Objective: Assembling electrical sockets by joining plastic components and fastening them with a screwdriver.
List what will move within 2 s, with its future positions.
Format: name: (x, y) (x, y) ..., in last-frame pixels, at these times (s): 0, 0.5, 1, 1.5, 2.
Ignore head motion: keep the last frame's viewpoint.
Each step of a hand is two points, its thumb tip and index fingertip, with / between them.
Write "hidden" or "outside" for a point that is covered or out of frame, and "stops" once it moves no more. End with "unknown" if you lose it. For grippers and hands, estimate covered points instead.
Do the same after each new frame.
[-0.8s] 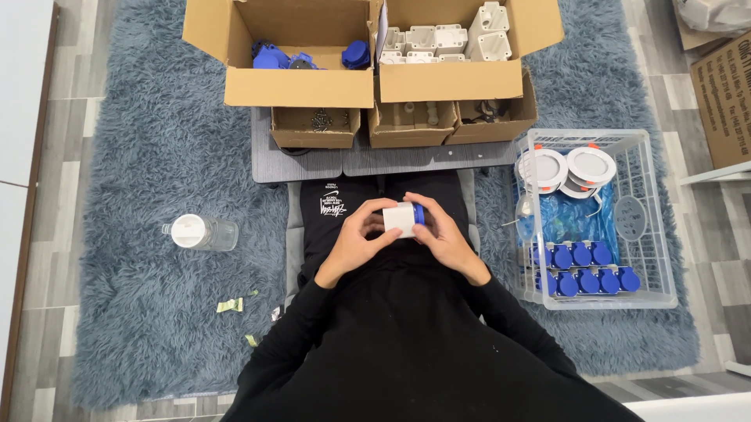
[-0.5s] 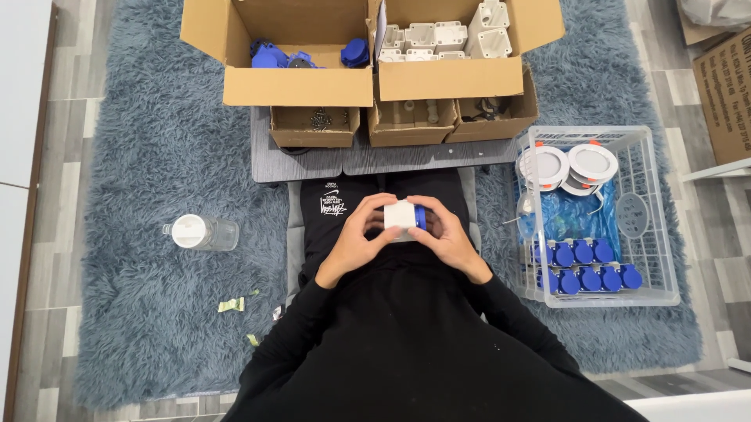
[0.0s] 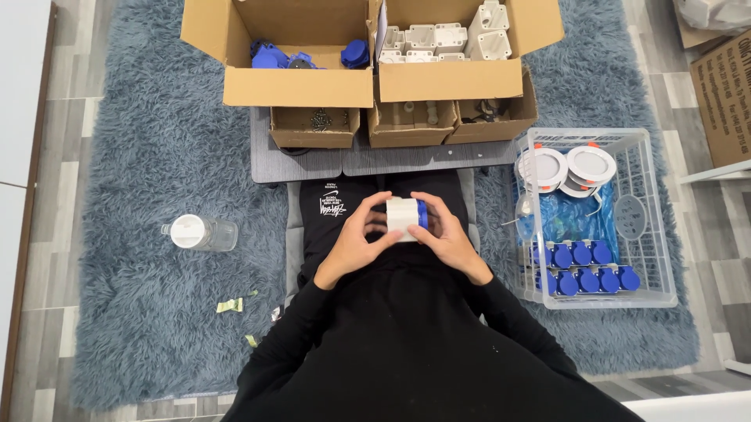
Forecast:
left hand: (402, 235)/(390, 194) (398, 234)/(394, 201) (405, 243)/(397, 204) (405, 242)/(397, 201) (403, 239)/(398, 207)

